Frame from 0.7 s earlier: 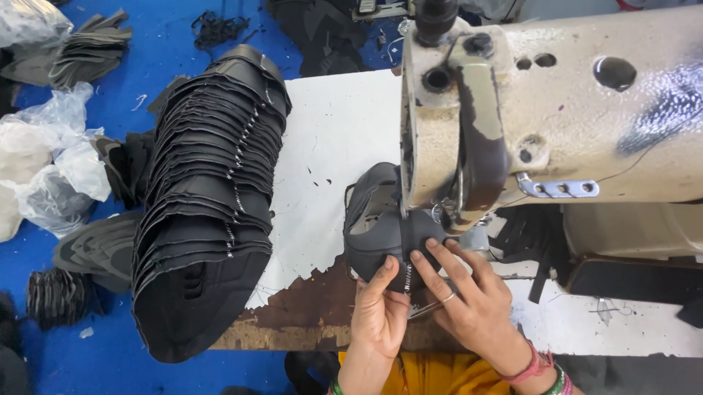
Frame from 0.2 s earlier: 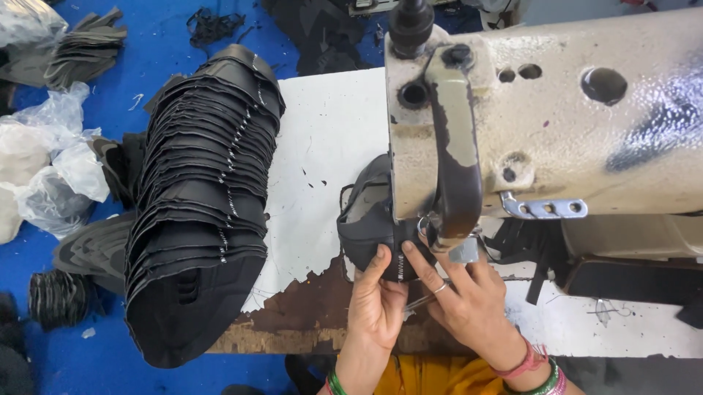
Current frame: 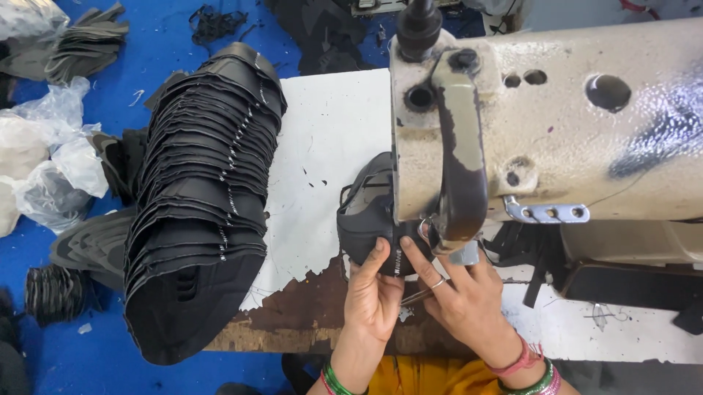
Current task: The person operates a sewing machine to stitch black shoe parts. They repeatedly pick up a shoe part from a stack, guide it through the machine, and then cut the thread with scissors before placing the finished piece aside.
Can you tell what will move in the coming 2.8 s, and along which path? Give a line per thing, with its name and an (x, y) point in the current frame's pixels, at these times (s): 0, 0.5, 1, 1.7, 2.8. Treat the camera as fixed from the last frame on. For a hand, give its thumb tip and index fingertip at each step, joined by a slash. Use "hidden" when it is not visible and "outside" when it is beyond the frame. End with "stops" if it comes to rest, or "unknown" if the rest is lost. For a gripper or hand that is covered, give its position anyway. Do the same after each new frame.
black shoe upper with heel strap: (373, 223) (370, 212) (361, 193) (357, 200) (357, 200)
black shoe upper: (192, 304) (192, 304) (192, 304) (160, 337) outside
left hand: (379, 244)/(373, 226) (381, 233)/(378, 217) (378, 212)/(363, 198) (215, 278)/(217, 291) outside
right hand: (430, 270)/(406, 238) (436, 269)/(407, 229) (448, 254)/(444, 239) (482, 328)/(473, 310) outside/(429, 360)

